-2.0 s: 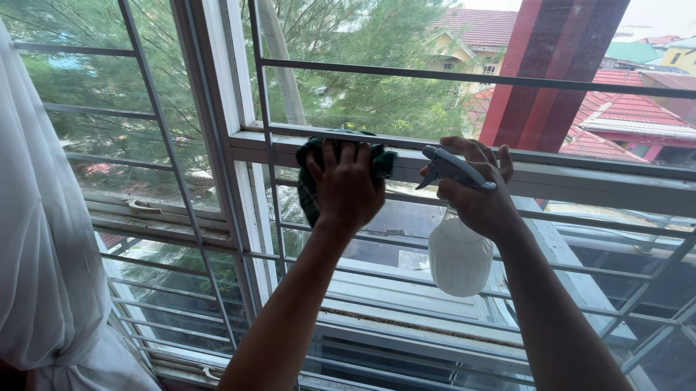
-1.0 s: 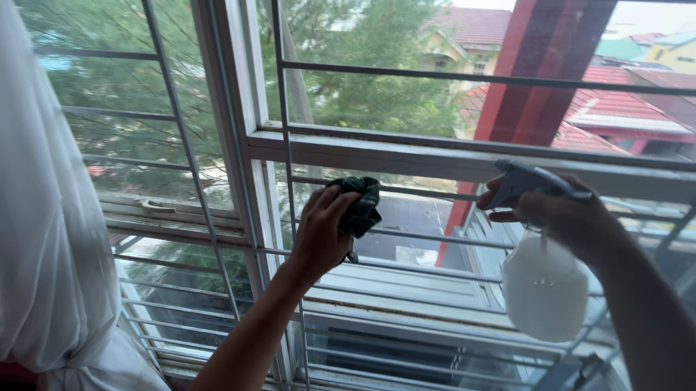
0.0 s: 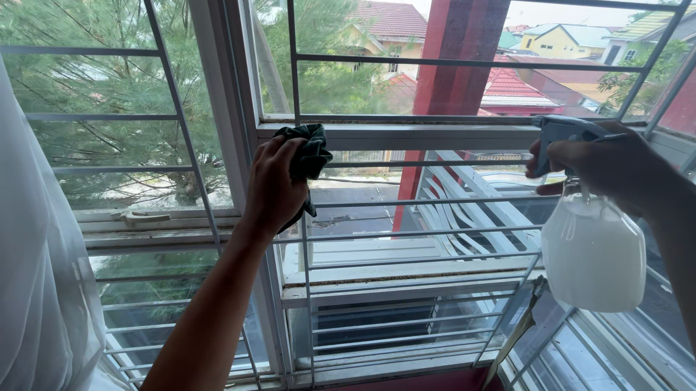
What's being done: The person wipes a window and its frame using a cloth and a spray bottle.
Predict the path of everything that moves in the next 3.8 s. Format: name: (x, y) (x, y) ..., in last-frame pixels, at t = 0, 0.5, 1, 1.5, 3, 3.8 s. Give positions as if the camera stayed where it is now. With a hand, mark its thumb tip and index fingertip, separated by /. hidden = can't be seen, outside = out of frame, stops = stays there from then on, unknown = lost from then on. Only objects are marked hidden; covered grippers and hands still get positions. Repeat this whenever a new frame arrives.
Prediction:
dark green cloth: (304, 157) (289, 160) (354, 140) (354, 97) (439, 108) (379, 115)
translucent spray bottle: (589, 223) (574, 227) (567, 255) (594, 249) (589, 193) (562, 186)
left hand: (303, 168)/(301, 139) (290, 172)/(286, 141) (347, 162)/(351, 121) (360, 92)/(365, 75) (482, 96)/(460, 107) (408, 106)/(391, 120)
right hand: (550, 155)/(540, 156) (546, 163)/(529, 158) (550, 199)/(525, 187) (569, 200)/(539, 182) (584, 154)/(552, 136) (556, 149)/(530, 127)

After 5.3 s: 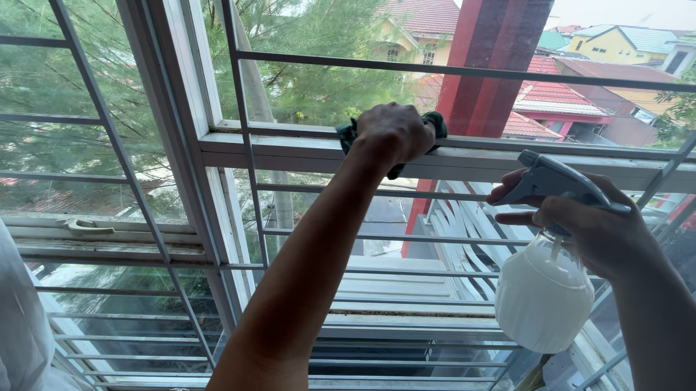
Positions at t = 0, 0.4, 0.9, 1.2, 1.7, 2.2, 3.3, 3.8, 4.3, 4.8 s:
dark green cloth: (391, 136) (310, 131) (285, 132) (284, 132) (384, 132) (379, 132) (294, 131) (391, 134) (414, 137) (385, 128)
translucent spray bottle: (547, 263) (537, 261) (524, 267) (531, 272) (548, 277) (540, 277) (558, 291) (595, 296) (616, 300) (623, 303)
left hand: (428, 127)/(407, 141) (343, 118)/(323, 137) (320, 120)/(297, 131) (325, 118)/(313, 130) (434, 118)/(414, 132) (414, 124)/(395, 141) (331, 116)/(317, 127) (429, 130)/(417, 138) (453, 128)/(425, 142) (380, 112)/(388, 99)
right hand: (545, 211)/(514, 177) (537, 208)/(506, 176) (518, 215)/(488, 184) (525, 222)/(496, 190) (547, 225)/(516, 188) (543, 229)/(509, 195) (559, 235)/(523, 202) (590, 240)/(559, 211) (615, 251)/(575, 215) (614, 244)/(578, 210)

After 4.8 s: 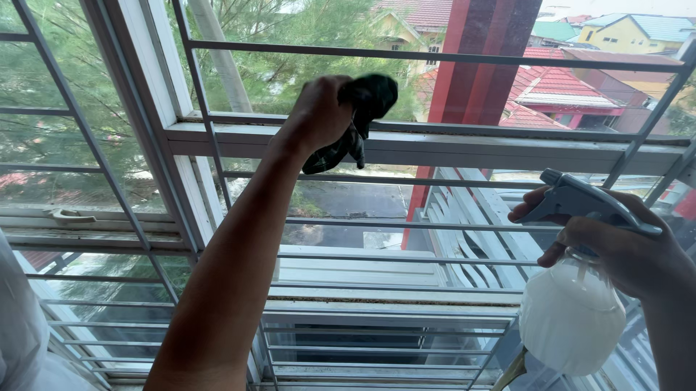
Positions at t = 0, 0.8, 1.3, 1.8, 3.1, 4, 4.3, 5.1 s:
dark green cloth: (357, 117) (298, 98) (215, 119) (89, 147) (137, 109) (162, 138) (155, 140) (211, 139)
translucent spray bottle: (574, 282) (526, 284) (493, 266) (376, 234) (367, 245) (385, 267) (399, 277) (429, 276)
left hand: (350, 102)/(359, 90) (273, 63)/(295, 89) (192, 92)/(212, 101) (84, 131)/(53, 121) (129, 106)/(100, 77) (203, 128)/(206, 134) (202, 131)/(204, 138) (201, 125)/(218, 114)
right hand: (568, 226)/(537, 194) (515, 225)/(491, 191) (479, 216)/(451, 184) (339, 179)/(325, 165) (342, 188)/(330, 176) (361, 214)/(343, 188) (375, 228)/(356, 195) (412, 228)/(391, 197)

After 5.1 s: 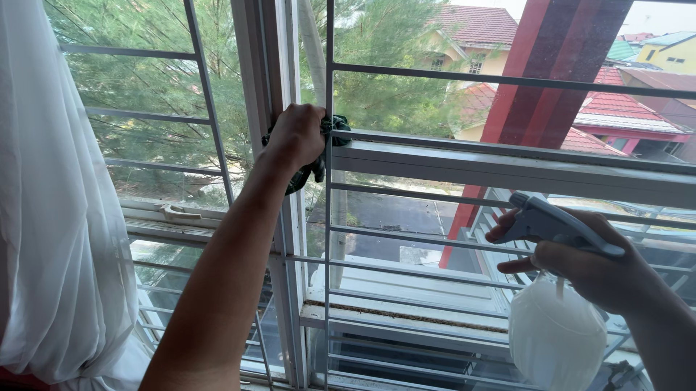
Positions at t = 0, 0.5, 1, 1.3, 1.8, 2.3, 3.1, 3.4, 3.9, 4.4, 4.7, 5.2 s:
dark green cloth: (315, 147) (305, 146) (314, 145) (307, 143) (295, 151) (294, 142) (282, 147) (307, 152) (302, 164) (324, 157) (320, 153) (355, 130)
translucent spray bottle: (557, 301) (548, 306) (569, 313) (509, 234) (446, 181) (435, 184) stops
left hand: (310, 134)/(323, 124) (315, 140)/(322, 136) (308, 135)/(318, 120) (315, 132)/(321, 122) (304, 138)/(310, 135) (306, 132)/(312, 134) (320, 125)/(318, 127) (322, 140)/(323, 131) (299, 151)/(313, 126) (332, 139)/(325, 125) (317, 156)/(316, 132) (345, 152)/(339, 107)
right hand: (538, 250)/(510, 216) (526, 258)/(499, 223) (554, 259)/(525, 234) (504, 184)/(483, 155) (450, 124)/(442, 106) (437, 129)/(430, 128) (436, 127)/(432, 123) (434, 128)/(428, 125) (436, 127)/(429, 120) (438, 131)/(431, 126) (436, 130)/(431, 115) (444, 134)/(437, 118)

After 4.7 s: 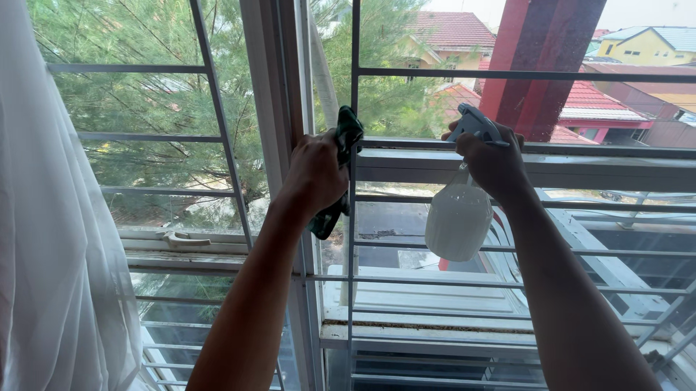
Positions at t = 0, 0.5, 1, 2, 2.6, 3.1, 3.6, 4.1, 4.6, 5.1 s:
dark green cloth: (340, 168) (381, 143) (396, 154) (451, 160) (407, 154) (403, 156) (481, 164) (486, 161) (411, 156) (418, 158)
translucent spray bottle: (462, 195) (467, 195) (544, 253) (574, 361) (616, 201) (602, 199) (591, 203) stops
left hand: (337, 172)/(334, 146) (370, 167)/(365, 120) (386, 163)/(392, 133) (491, 154)/(484, 135) (429, 145)/(417, 130) (434, 146)/(424, 130) (523, 157)/(505, 145) (525, 154)/(508, 137) (432, 140)/(415, 130) (454, 143)/(437, 134)
right hand: (465, 138)/(457, 123) (475, 141)/(464, 125) (570, 204)/(545, 170) (585, 352)/(551, 313) (632, 148)/(613, 131) (610, 143)/(593, 133) (597, 153)/(586, 133) (598, 161)/(593, 127) (597, 158)/(593, 130) (590, 158)/(585, 133)

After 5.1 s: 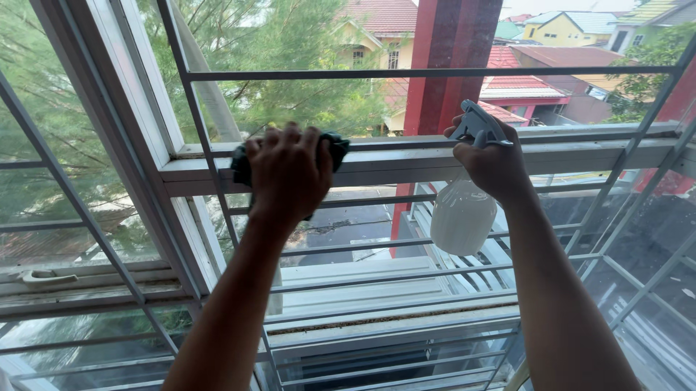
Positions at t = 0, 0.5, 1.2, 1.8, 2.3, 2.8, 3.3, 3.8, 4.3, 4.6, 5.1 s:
dark green cloth: (291, 161) (372, 158) (316, 162) (354, 163) (358, 162) (358, 165) (359, 165) (377, 137) (364, 168) (382, 163) (444, 159)
translucent spray bottle: (468, 188) (471, 191) (557, 185) (630, 234) (668, 249) (687, 261) (656, 264) (654, 250) (614, 225) (564, 206) (621, 227)
left hand: (324, 141)/(311, 132) (418, 143)/(400, 141) (350, 141)/(335, 142) (388, 146)/(373, 142) (388, 152)/(380, 138) (387, 154)/(380, 136) (383, 152)/(378, 129) (389, 120)/(390, 99) (390, 135)/(371, 154) (408, 133)/(391, 147) (474, 132)/(461, 137)
right hand: (463, 147)/(457, 122) (465, 147)/(462, 121) (543, 131)/(523, 111) (571, 175)/(556, 161) (594, 175)/(592, 169) (619, 178)/(602, 173) (593, 185)/(574, 175) (595, 177)/(578, 162) (572, 165)/(552, 144) (548, 155)/(530, 137) (606, 176)/(585, 159)

